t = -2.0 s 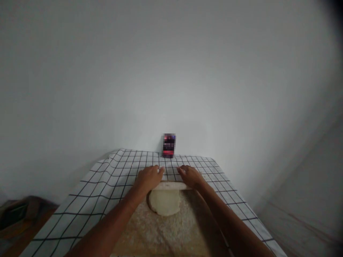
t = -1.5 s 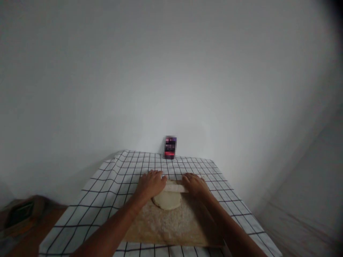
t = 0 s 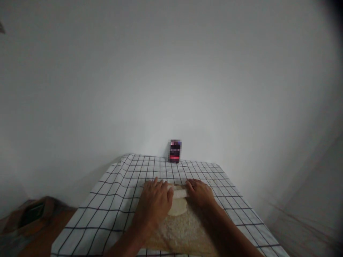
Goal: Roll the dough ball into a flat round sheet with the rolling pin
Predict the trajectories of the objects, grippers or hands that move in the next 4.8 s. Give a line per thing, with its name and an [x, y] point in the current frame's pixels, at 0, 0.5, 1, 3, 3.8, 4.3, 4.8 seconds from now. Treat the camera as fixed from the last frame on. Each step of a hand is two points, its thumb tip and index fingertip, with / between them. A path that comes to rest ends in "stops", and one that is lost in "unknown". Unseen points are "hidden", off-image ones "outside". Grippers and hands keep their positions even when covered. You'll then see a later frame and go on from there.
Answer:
wooden rolling pin: [178, 193] [179, 193] [177, 190] [176, 191] [175, 190] [176, 184] [176, 186]
right hand: [188, 182]/[187, 188] [188, 181]/[185, 183] [191, 181]/[191, 188] [188, 186]/[188, 191] [186, 183]/[186, 188] [187, 175]/[187, 180] [189, 182]/[187, 185]

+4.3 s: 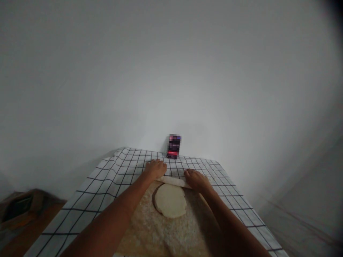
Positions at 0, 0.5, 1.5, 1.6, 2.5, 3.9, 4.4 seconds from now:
wooden rolling pin: [174, 181] [175, 184] [175, 209] [176, 208] [174, 197] [172, 198] [172, 201]
right hand: [187, 173]/[186, 177] [188, 180]/[186, 183] [191, 211]/[185, 204] [192, 206]/[186, 200] [188, 185]/[185, 187] [185, 185]/[186, 192] [184, 184]/[184, 189]

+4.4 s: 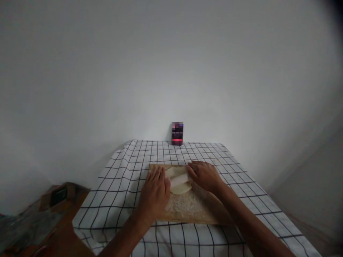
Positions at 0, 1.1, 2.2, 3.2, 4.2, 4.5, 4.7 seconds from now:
wooden rolling pin: [178, 180] [182, 187] [184, 182] [186, 186] [179, 174] [181, 175] [183, 180]
left hand: [167, 180]/[167, 169] [175, 191]/[172, 175] [175, 169]/[174, 163] [176, 174]/[174, 166] [171, 162]/[169, 161] unknown
right hand: [188, 165]/[189, 170] [193, 176]/[190, 175] [197, 175]/[192, 171] [199, 178]/[194, 173] [186, 162]/[183, 162] [188, 165]/[185, 165] [193, 175]/[188, 171]

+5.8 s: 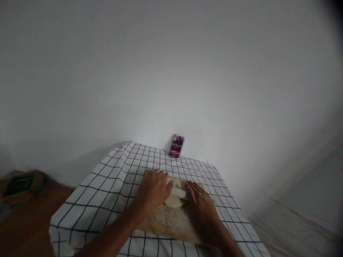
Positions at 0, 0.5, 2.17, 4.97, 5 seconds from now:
wooden rolling pin: [178, 193] [177, 200] [177, 201] [194, 185] [194, 184]
left hand: [172, 181]/[169, 178] [172, 190]/[172, 182] [167, 206]/[172, 195] [176, 182]/[170, 180] [176, 182]/[170, 180]
right hand: [189, 193]/[184, 186] [188, 200]/[183, 194] [185, 207]/[185, 195] [204, 198]/[198, 194] [204, 198]/[198, 194]

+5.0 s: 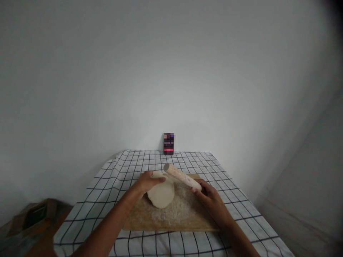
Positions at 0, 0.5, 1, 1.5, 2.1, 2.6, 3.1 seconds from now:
flattened round dough: [161, 191] [163, 192] [166, 195] [165, 192] [169, 193] stops

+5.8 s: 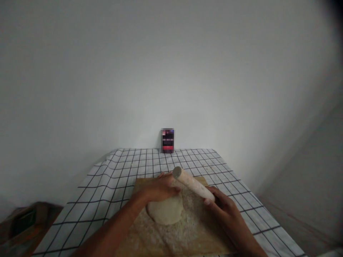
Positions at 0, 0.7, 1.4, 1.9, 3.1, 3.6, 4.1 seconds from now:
wooden rolling pin: [194, 186] [195, 184] [191, 183] [195, 179] [166, 196] [168, 186] [167, 193]
flattened round dough: hidden hidden [166, 204] [161, 189] [165, 201] stops
right hand: [204, 200]/[199, 194] [205, 198]/[200, 193] [203, 198]/[199, 192] [206, 197]/[203, 191] [177, 187]/[175, 184] [176, 169]/[177, 172] [180, 185]/[178, 185]

